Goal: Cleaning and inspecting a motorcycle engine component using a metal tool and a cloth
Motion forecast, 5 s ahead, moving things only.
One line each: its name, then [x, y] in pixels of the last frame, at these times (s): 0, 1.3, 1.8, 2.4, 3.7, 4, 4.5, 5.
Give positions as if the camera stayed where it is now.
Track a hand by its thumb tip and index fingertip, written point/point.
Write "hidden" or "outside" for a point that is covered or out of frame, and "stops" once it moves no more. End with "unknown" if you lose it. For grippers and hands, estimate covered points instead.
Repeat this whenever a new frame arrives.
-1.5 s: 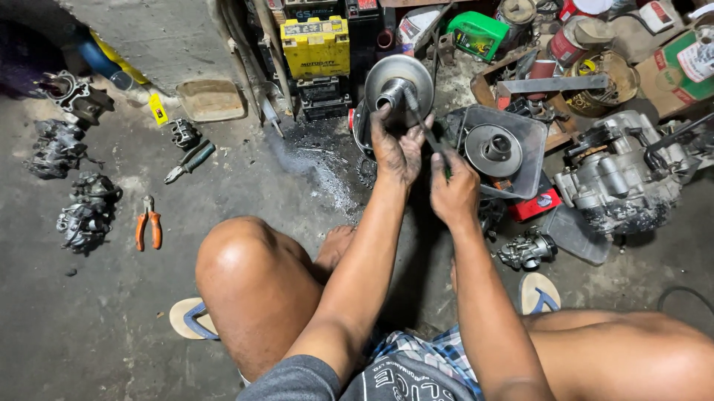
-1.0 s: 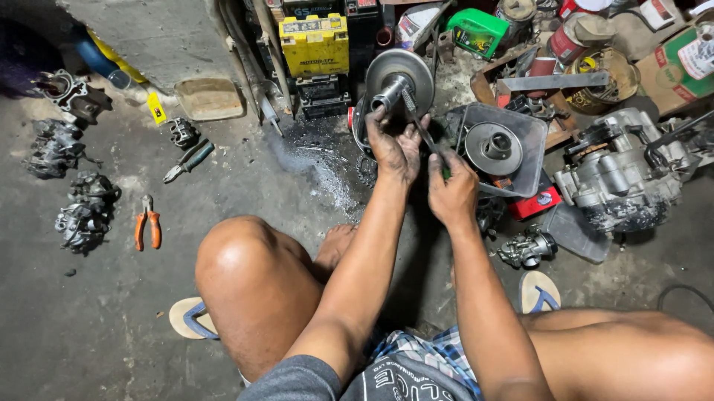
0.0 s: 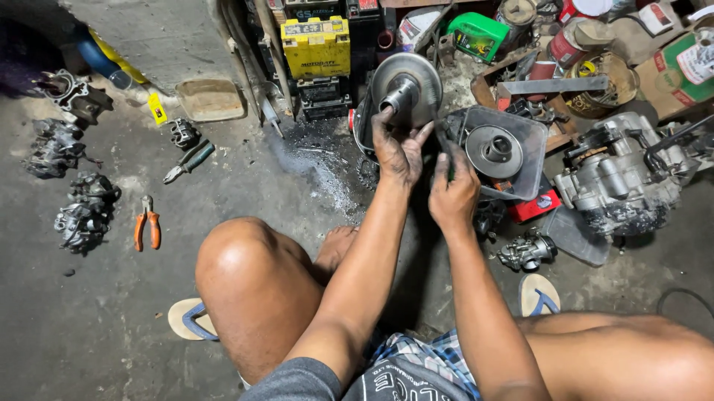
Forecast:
round metal pulley half with shaft: [405, 90] [411, 86] [414, 89] [412, 88] [404, 89] [407, 89] [416, 91] [419, 97]
green-handled toothbrush: [443, 139] [432, 130] [450, 125] [428, 130] [450, 124] [444, 127] [433, 132] [431, 136]

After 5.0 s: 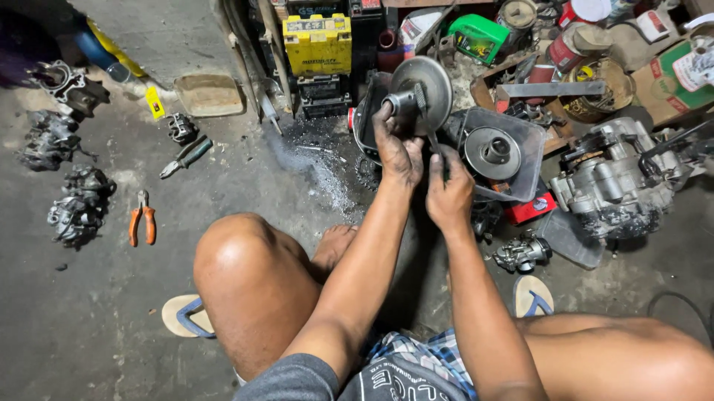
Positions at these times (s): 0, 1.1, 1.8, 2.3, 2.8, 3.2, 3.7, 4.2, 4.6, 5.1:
round metal pulley half with shaft: [418, 95] [399, 105] [402, 102] [395, 103] [384, 101] [395, 102] [390, 102] [386, 102] [391, 99] [397, 101]
green-handled toothbrush: [431, 134] [468, 116] [445, 129] [432, 131] [427, 137] [425, 109] [432, 124] [434, 124] [430, 110] [408, 121]
right hand: [439, 159]/[435, 150] [465, 153]/[455, 145] [452, 154]/[447, 150] [437, 152]/[442, 146] [438, 165]/[442, 159] [435, 136]/[439, 124] [444, 152]/[447, 147] [445, 150]/[451, 147] [441, 134]/[445, 129] [427, 147]/[429, 139]

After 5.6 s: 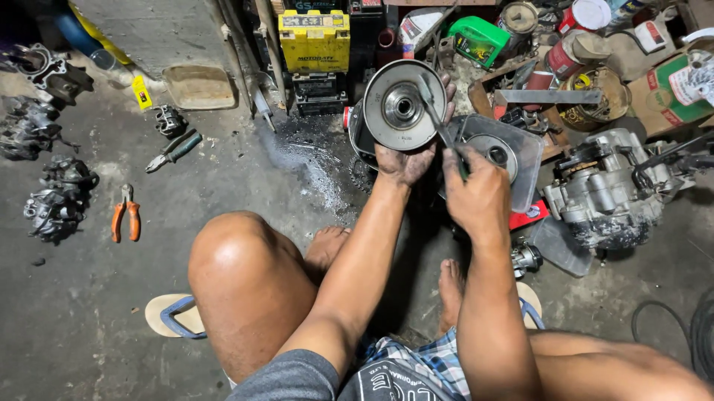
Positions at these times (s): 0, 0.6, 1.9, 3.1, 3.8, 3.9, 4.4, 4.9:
round metal pulley half with shaft: [404, 106] [403, 108] [404, 99] [424, 103] [425, 109] [427, 108] [400, 100] [417, 106]
green-handled toothbrush: [442, 127] [466, 143] [421, 152] [451, 136] [442, 137] [460, 122] [449, 164] [472, 144]
right hand: [453, 156]/[454, 154] [472, 150]/[475, 142] [437, 178]/[437, 165] [460, 164]/[459, 151] [454, 167]/[456, 153] [470, 156]/[470, 141] [472, 199]/[470, 181] [478, 175]/[481, 161]

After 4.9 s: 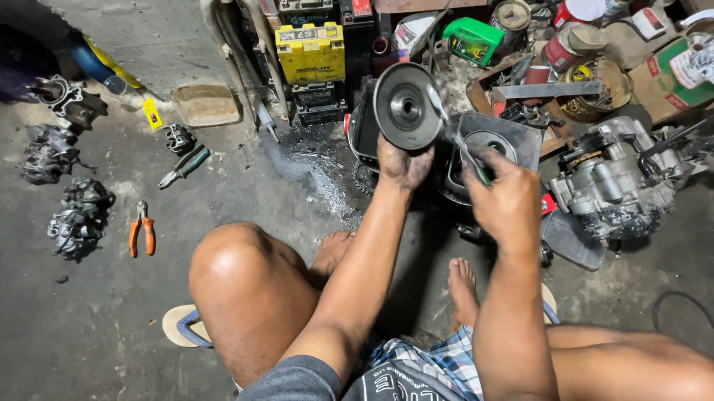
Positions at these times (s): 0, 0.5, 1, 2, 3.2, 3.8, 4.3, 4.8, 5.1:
round metal pulley half with shaft: [407, 107] [417, 105] [399, 102] [385, 99] [379, 105] [384, 103] [368, 102] [376, 100] [369, 100]
green-handled toothbrush: [461, 140] [454, 123] [436, 166] [479, 131] [414, 158] [447, 135] [418, 147] [412, 121] [405, 151]
left hand: [395, 113]/[405, 105] [400, 117]/[409, 109] [404, 113]/[403, 102] [386, 100]/[400, 88] [354, 94]/[387, 92] [371, 94]/[385, 91] [355, 98]/[366, 94] [369, 104]/[376, 98] [363, 112]/[366, 95]
right hand: [469, 170]/[471, 156] [465, 158]/[465, 141] [463, 198]/[461, 179] [487, 160]/[492, 149] [431, 191]/[431, 176] [455, 158]/[455, 152] [411, 158]/[419, 148] [422, 148]/[421, 132] [419, 182]/[422, 165]

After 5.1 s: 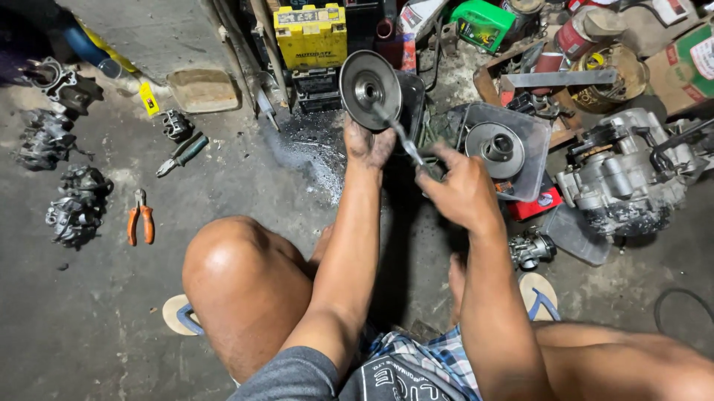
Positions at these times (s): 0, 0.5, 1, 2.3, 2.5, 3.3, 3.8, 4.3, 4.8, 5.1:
round metal pulley half with shaft: [370, 90] [378, 94] [380, 90] [383, 89] [381, 88] [396, 92] [417, 98] [415, 94] stops
green-handled toothbrush: [407, 144] [423, 131] [404, 135] [402, 151] [402, 151] hidden hidden hidden hidden hidden
dirty green cloth: [444, 129] [444, 129] [444, 129] [444, 129] [444, 129] [444, 129] [444, 129] [485, 129] [514, 120] [502, 126]
green-handled pliers: [428, 131] [428, 131] [428, 131] [428, 131] [428, 131] [487, 137] [484, 142] [499, 136] stops
left hand: [364, 103]/[368, 86] [368, 98]/[379, 85] [363, 82]/[378, 78] [373, 90]/[382, 82] [374, 90]/[381, 80] [395, 91]/[399, 81] [410, 98]/[413, 92] [402, 93]/[412, 83] [405, 95]/[409, 83] [411, 93]/[412, 79]
right hand: [422, 176]/[425, 159] [433, 166]/[438, 144] [393, 142]/[406, 132] [427, 148]/[441, 141] [434, 144]/[449, 135] [489, 156]/[499, 153] [483, 134]/[509, 126] [430, 147]/[433, 146] [445, 132]/[466, 112] [470, 126]/[494, 112]

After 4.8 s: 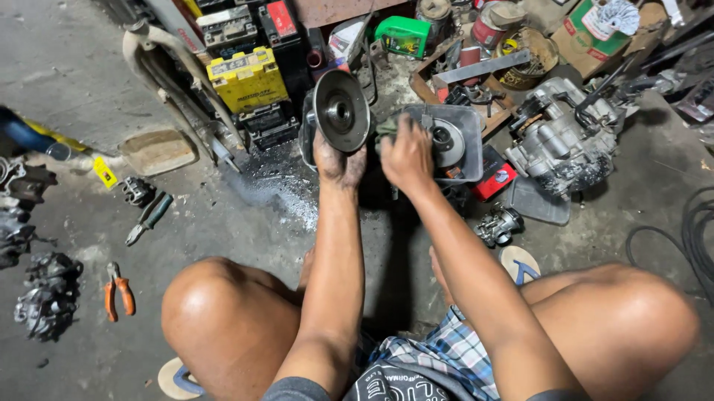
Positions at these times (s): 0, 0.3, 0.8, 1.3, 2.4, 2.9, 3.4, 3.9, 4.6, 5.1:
round metal pulley half with shaft: [340, 111] [341, 109] [358, 112] [356, 114] [370, 114] [379, 117] [373, 122] [383, 125] [382, 117] [389, 119]
dirty green cloth: [390, 128] [391, 132] [342, 124] [347, 117] [338, 127] [367, 133] [337, 130] [362, 124] [337, 137] hidden
left hand: [336, 116]/[336, 104] [339, 113]/[336, 100] [347, 116]/[360, 107] [355, 122]/[360, 104] [362, 116]/[381, 114] [375, 109]/[338, 91] [362, 100]/[355, 107] [368, 118]/[360, 108] [371, 118]/[359, 102] [382, 120]/[373, 113]
right hand: [386, 139]/[401, 117] [407, 129]/[426, 112] [389, 117]/[397, 95] [383, 125]/[387, 101] [381, 135]/[380, 117] [396, 137]/[400, 140] [383, 146]/[377, 153] [403, 141]/[387, 137] [404, 128]/[396, 150] [407, 121]/[395, 141]

